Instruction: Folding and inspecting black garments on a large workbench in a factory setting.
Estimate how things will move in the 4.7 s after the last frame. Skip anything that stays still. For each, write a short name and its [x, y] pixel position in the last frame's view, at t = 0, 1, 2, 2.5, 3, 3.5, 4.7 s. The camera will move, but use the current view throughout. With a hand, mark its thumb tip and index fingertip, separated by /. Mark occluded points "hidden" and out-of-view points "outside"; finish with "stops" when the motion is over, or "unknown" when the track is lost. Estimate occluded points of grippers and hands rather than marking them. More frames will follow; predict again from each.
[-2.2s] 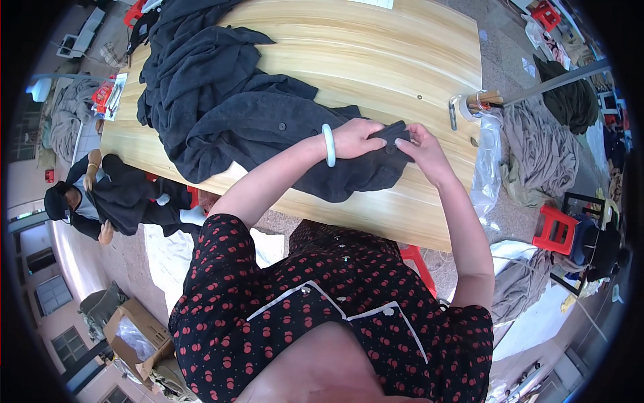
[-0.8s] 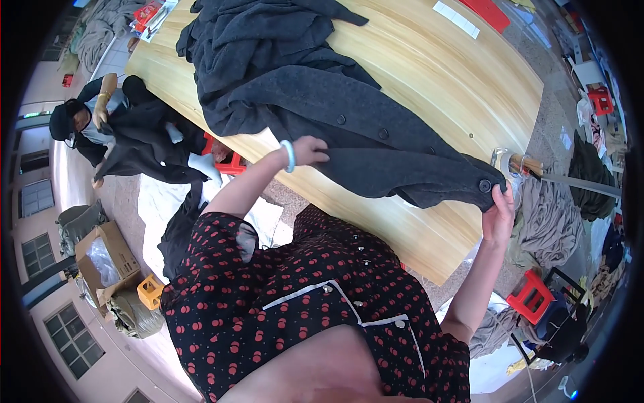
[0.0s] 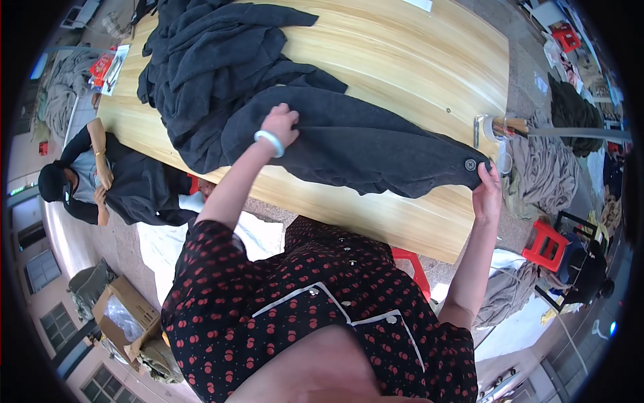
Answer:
black buttoned cardigan: [347, 141] [361, 180] [357, 190] [358, 191] [355, 195] [355, 193] [343, 187]
left hand: [293, 130]/[293, 122] [370, 144]/[364, 138] [394, 173]/[390, 162] [393, 179]/[383, 168] [388, 174]/[385, 170] [398, 179]/[395, 171] [363, 165]/[356, 165]
right hand: [483, 164]/[483, 155] [399, 163]/[401, 151] [399, 183]/[400, 179] [400, 179]/[403, 172] [402, 179]/[401, 175] [406, 178]/[406, 173] [368, 178]/[367, 170]

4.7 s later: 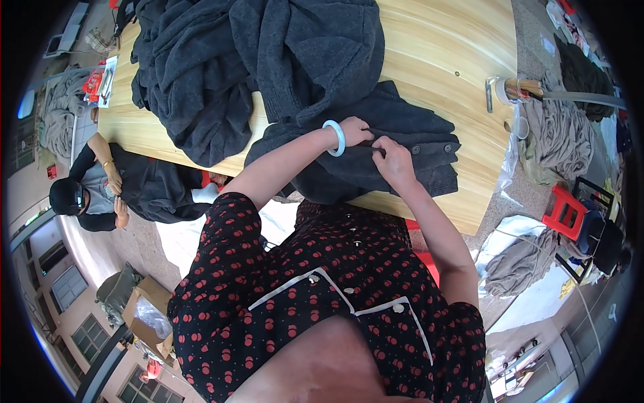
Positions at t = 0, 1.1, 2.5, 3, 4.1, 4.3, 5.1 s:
black buttoned cardigan: [354, 163] [359, 169] [340, 160] [327, 160] [331, 166] [335, 170] [315, 246]
left hand: [373, 138]/[366, 138] [363, 144]/[362, 143] [327, 138]/[323, 134] [328, 131]/[324, 136] [327, 143]/[326, 137] [328, 145]/[329, 139] [297, 210]/[294, 194]
right hand: [379, 151]/[378, 143] [379, 151]/[379, 145] [334, 147]/[332, 142] [333, 144]/[332, 138] [343, 140]/[336, 133] [346, 143]/[339, 135] [327, 203]/[318, 197]

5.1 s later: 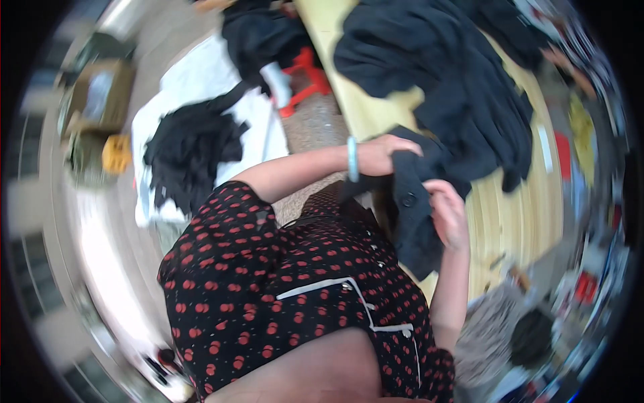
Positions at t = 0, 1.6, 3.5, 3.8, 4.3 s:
black buttoned cardigan: [408, 201] [240, 87] hidden hidden hidden
black buttoned cardigan: [473, 116] [473, 116] [529, 164] [545, 232] [539, 273]
left hand: [406, 171]/[418, 161] [399, 119]/[399, 114] [497, 53]/[477, 50] unknown
right hand: [433, 192]/[425, 182] [479, 117]/[500, 113] [599, 254]/[611, 241] [552, 323]/[554, 316] [536, 336]/[545, 337]

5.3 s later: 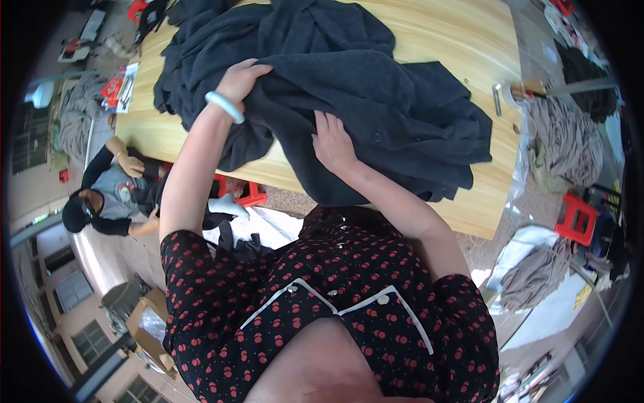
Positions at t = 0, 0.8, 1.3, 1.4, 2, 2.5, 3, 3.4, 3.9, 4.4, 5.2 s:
black buttoned cardigan: [372, 121] [392, 126] [402, 128] [403, 128] [401, 121] [408, 127] [415, 126] [416, 123] [404, 123] [415, 126] [416, 127]
left hand: [270, 64]/[272, 61] [309, 100]/[308, 79] [371, 185]/[374, 180] [367, 182]/[366, 177] [457, 145]/[456, 136] [460, 174]/[460, 163] [473, 161]/[471, 151] [492, 146]/[488, 149] [487, 151]/[477, 148] [483, 167]/[474, 155] [483, 168]/[479, 162]
right hand: [318, 135]/[318, 116] [393, 213]/[394, 209] [425, 213]/[426, 208] [435, 207]/[437, 203] [452, 199]/[455, 193] [448, 217]/[456, 209] [473, 208]/[474, 206] [498, 169]/[501, 163] [495, 167]/[497, 154] [493, 169]/[493, 162] [498, 168]/[495, 165]

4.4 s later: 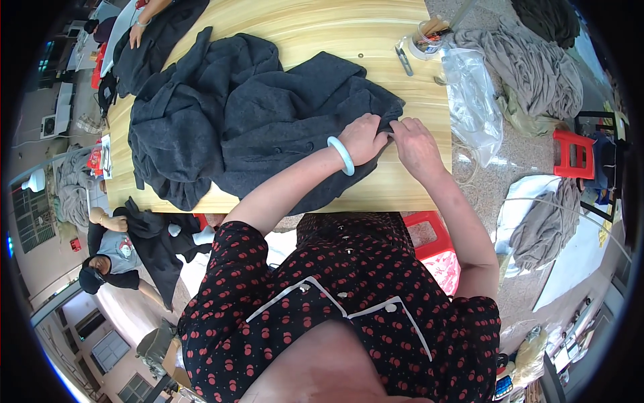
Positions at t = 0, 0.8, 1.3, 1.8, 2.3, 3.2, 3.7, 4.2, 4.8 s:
black buttoned cardigan: [302, 126] [300, 128] [287, 148] [270, 151] [280, 150] [290, 140] [312, 153] [316, 160] [322, 159]
left hand: [387, 138]/[375, 129] [384, 140]/[380, 134] [380, 160]/[375, 152] [375, 159]/[376, 153] [355, 190]/[346, 175] [243, 163]/[240, 152] [251, 163]/[244, 155] [338, 129]/[334, 118] [359, 152]/[354, 140]
right hand: [398, 136]/[397, 128] [402, 133]/[399, 131] [409, 155]/[401, 146] [412, 143]/[400, 127] [440, 143]/[428, 127] [472, 119]/[463, 108] [426, 135]/[425, 134] [368, 150]/[367, 136] [364, 158]/[365, 155]

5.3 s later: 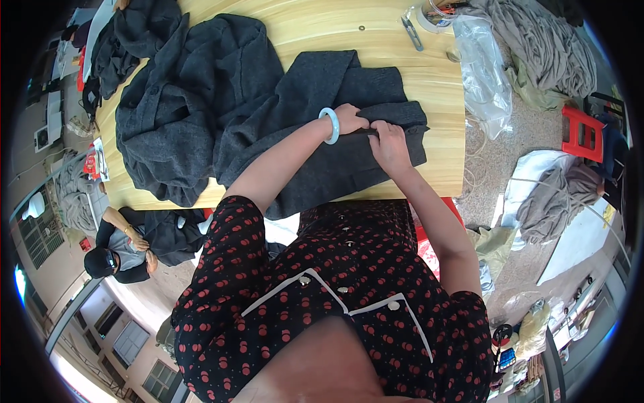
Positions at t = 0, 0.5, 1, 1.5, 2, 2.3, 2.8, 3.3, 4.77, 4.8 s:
black buttoned cardigan: [322, 146] [321, 147] [322, 147] [316, 144] [313, 145] [310, 145] [309, 148] [310, 149] [299, 146] [298, 147]
left hand: [367, 125]/[359, 123] [367, 137]/[359, 126] [365, 134]/[363, 127] [333, 127]/[324, 124] [325, 138]/[318, 129] [320, 143]/[319, 134] [324, 140]/[321, 133] [326, 137]/[322, 134] [276, 150]/[277, 140] [273, 149]/[274, 141]
right hand: [374, 136]/[375, 130] [375, 134]/[379, 132] [381, 133]/[380, 129] [353, 137]/[358, 130] [334, 149]/[336, 146] [333, 148]/[331, 144] [330, 150]/[329, 145] [332, 145]/[333, 139] [314, 149]/[317, 141] [308, 152]/[310, 143]

